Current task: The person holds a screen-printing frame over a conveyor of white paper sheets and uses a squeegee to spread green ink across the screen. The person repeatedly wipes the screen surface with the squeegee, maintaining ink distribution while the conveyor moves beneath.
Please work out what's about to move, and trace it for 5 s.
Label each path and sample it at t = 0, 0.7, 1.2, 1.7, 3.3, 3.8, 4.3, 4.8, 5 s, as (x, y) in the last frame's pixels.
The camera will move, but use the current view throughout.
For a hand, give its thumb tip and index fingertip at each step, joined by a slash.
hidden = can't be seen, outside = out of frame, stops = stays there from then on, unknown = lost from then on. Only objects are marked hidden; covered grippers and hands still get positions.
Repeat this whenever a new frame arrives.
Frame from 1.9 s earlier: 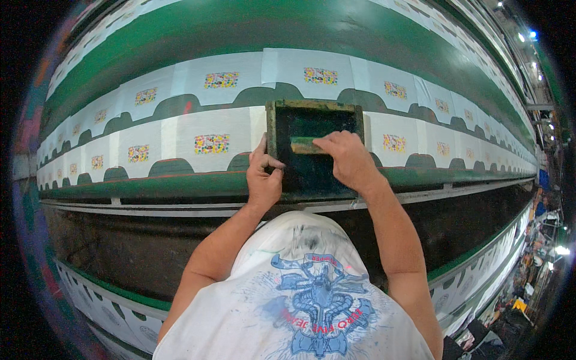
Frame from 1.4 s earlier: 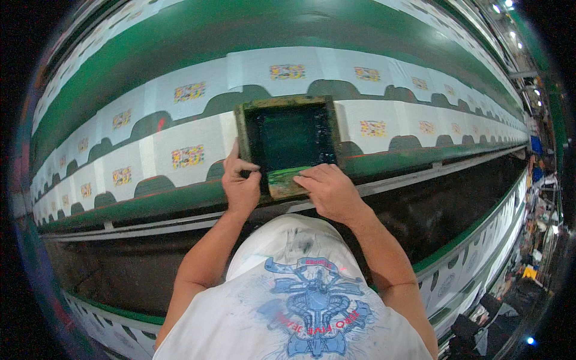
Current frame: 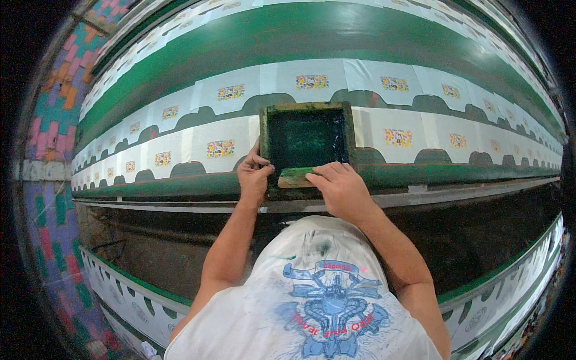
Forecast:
wooden screen-printing frame: (308, 148) (318, 150) (316, 142) (310, 143) (398, 149) (398, 150) (397, 150) (399, 147) (413, 145)
wooden squeegee with green ink: (301, 177) (306, 121) (310, 174) (304, 178) (400, 180) (399, 131) (400, 154) (402, 178) (414, 178)
left hand: (272, 167)/(266, 164) (284, 164)/(282, 163) (287, 163)/(286, 159) (277, 170)/(278, 159) (362, 169)/(363, 166) (366, 168)/(365, 165) (369, 168)/(369, 167) (365, 166)/(366, 164) (381, 163)/(384, 162)
right hand: (325, 187)/(311, 176) (325, 126)/(310, 116) (328, 184)/(312, 170) (323, 187)/(316, 177) (416, 190)/(407, 177) (418, 134)/(407, 128) (417, 159)/(404, 150) (417, 189)/(409, 176) (430, 190)/(425, 177)

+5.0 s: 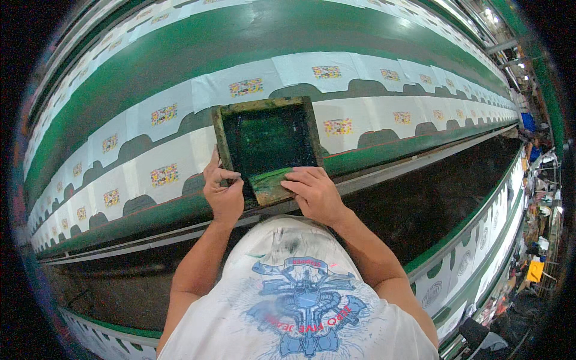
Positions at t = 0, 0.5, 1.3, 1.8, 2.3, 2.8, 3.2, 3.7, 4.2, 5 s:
wooden screen-printing frame: (268, 148) (335, 134) (340, 133) (339, 136) (338, 136) (340, 138) (339, 136) (372, 126) (401, 125) (401, 124)
wooden squeegee with green ink: (275, 185) (344, 165) (348, 160) (347, 163) (335, 113) (339, 136) (346, 164) (379, 155) (410, 147) (413, 145)
left hand: (239, 177)/(238, 176) (301, 157)/(295, 136) (305, 159)/(302, 157) (305, 161)/(302, 158) (305, 156)/(307, 150) (308, 158)/(309, 152) (311, 161)/(308, 146) (344, 151)/(348, 142) (374, 142)/(375, 134) (371, 142)/(371, 139)
right hand: (300, 193)/(287, 182) (365, 172)/(358, 164) (370, 165)/(362, 159) (363, 168)/(353, 159) (355, 114)/(340, 109) (359, 140)/(342, 132) (363, 171)/(350, 160) (398, 161)/(394, 152) (424, 153)/(423, 145) (424, 151)/(420, 142)

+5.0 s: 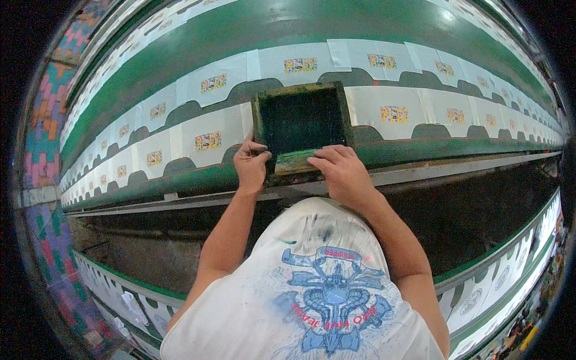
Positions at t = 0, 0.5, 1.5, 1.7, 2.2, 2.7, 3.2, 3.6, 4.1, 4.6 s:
wooden screen-printing frame: (302, 131) (308, 135) (304, 133) (304, 131) (368, 122) (393, 125) stops
wooden squeegee with green ink: (298, 162) (303, 140) (302, 162) (302, 163) (372, 156) (399, 155) (400, 152) (400, 153) (390, 97) (396, 142)
left hand: (267, 153)/(263, 151) (274, 156)/(271, 153) (276, 158)/(275, 157) (274, 158)/(272, 156) (333, 144)/(326, 126) (356, 146)/(343, 115) (358, 147)/(357, 143) (364, 148)/(363, 147) stops
right hand: (328, 172)/(312, 159) (326, 136)/(311, 131) (321, 174)/(306, 159) (323, 174)/(308, 160) (395, 168)/(388, 155) (420, 166)/(415, 156) (423, 167)/(415, 151) (419, 159)/(406, 149) (413, 104)/(396, 94) (413, 152)/(399, 137)

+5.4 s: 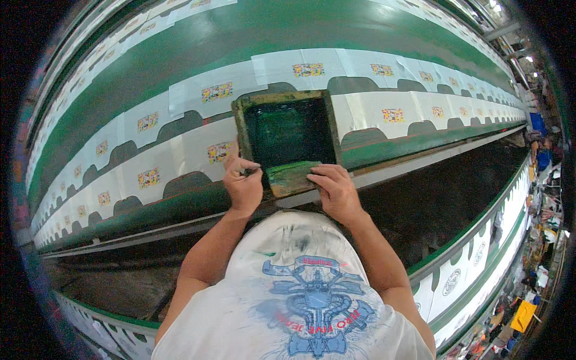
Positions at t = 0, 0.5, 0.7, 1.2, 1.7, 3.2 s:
wooden screen-printing frame: (287, 142) (319, 137) (319, 138) (321, 137) (323, 136) (385, 124)
wooden squeegee with green ink: (292, 178) (325, 170) (326, 169) (324, 165) (313, 108) (391, 152)
left hand: (255, 168)/(253, 168) (282, 159)/(280, 159) (284, 160)/(281, 161) (287, 163)/(285, 159) (294, 162)/(293, 160) (356, 143)/(357, 138)
right hand: (321, 186)/(310, 175) (350, 177)/(345, 169) (351, 177)/(347, 168) (343, 172)/(329, 162) (337, 112)/(318, 105) (408, 160)/(405, 150)

